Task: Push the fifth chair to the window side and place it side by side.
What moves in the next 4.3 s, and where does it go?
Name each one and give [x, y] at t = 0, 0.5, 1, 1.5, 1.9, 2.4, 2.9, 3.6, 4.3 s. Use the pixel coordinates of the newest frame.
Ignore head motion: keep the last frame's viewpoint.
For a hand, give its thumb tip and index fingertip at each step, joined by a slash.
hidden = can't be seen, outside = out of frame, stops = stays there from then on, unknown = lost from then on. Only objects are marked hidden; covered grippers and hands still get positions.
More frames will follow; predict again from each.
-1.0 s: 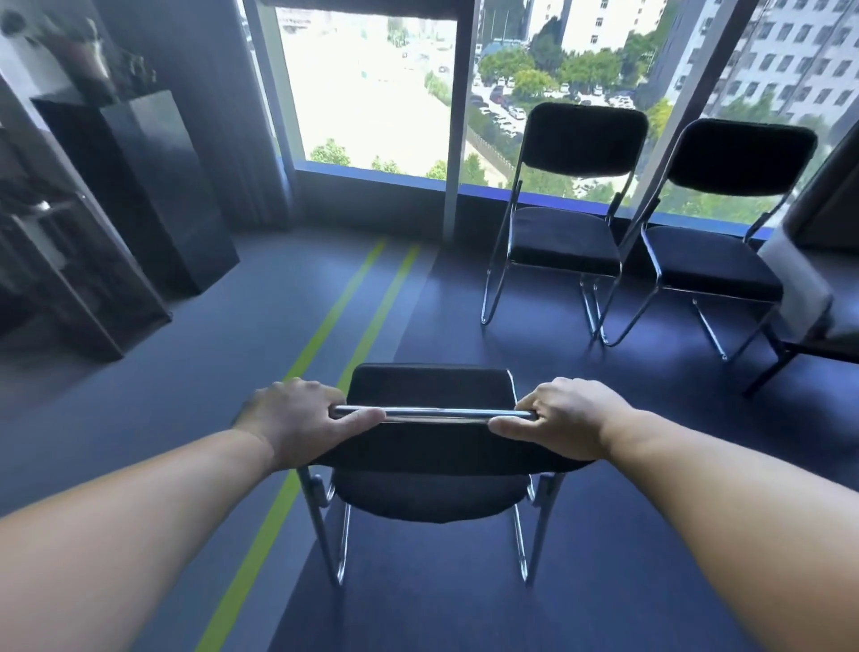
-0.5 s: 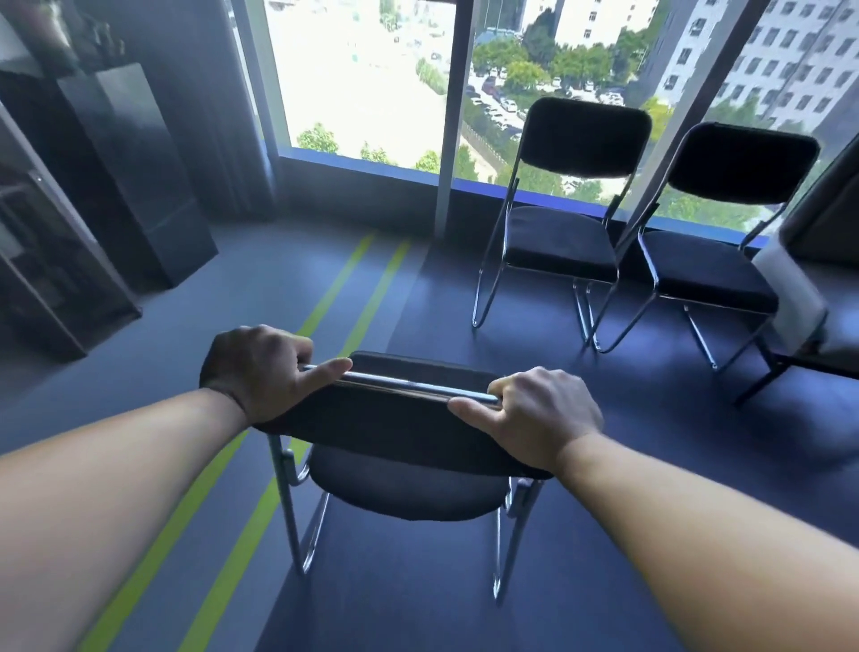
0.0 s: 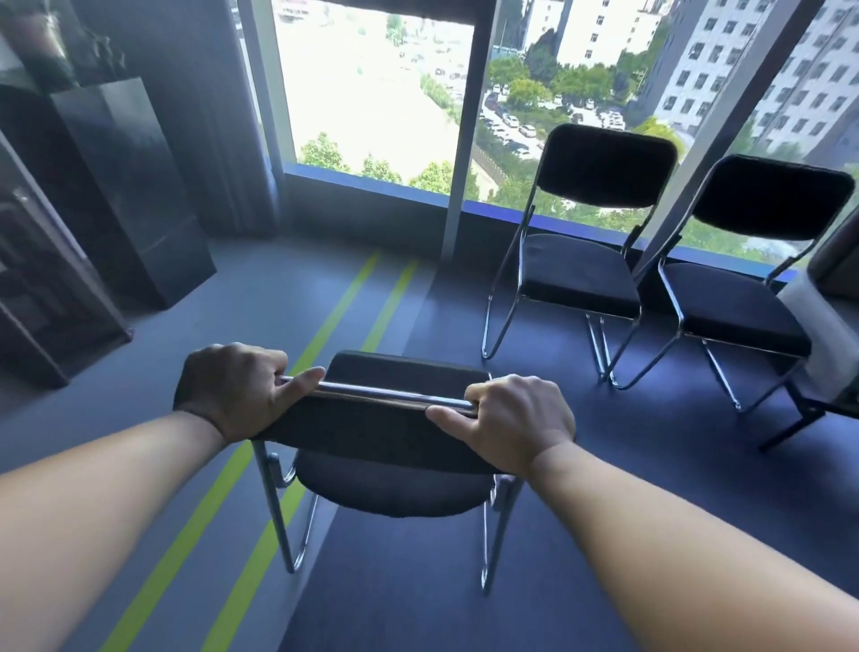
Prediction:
black padded chair with chrome frame: [392, 449] [427, 368] [405, 306] [456, 265] [433, 234] [396, 196] [426, 165] [415, 143] [418, 139]
left hand: [313, 372]/[258, 389] [373, 299]/[328, 321] [352, 234]/[330, 254] [423, 219]/[405, 244] [385, 183]/[370, 203] [365, 156]/[349, 174] [396, 135]/[384, 152] [387, 119]/[374, 134] [409, 133]/[396, 149]
right hand: [430, 413]/[492, 421] [472, 326]/[518, 334] [436, 271]/[474, 286] [500, 232]/[523, 244] [453, 208]/[484, 225] [418, 173]/[449, 190] [446, 146]/[472, 161] [433, 134]/[451, 151] [452, 137]/[459, 151]

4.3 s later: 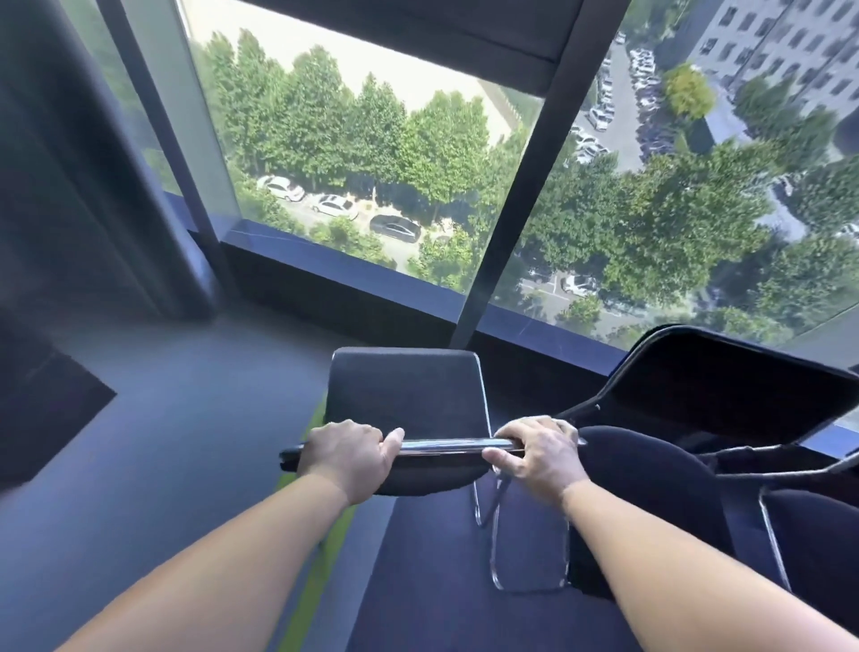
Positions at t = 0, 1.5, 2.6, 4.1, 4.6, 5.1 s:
black padded chair with chrome frame: [413, 428] [448, 393] [461, 363] [462, 348] [469, 356] [472, 351]
left hand: [395, 428]/[365, 457] [527, 394]/[489, 383] [490, 302]/[502, 286] [463, 257]/[438, 227] [455, 276]/[422, 240] [461, 271]/[435, 237]
right hand: [484, 450]/[493, 442] [501, 309]/[492, 299] [500, 384]/[501, 363] [533, 292]/[533, 267] [531, 292]/[526, 262] [540, 296]/[535, 268]

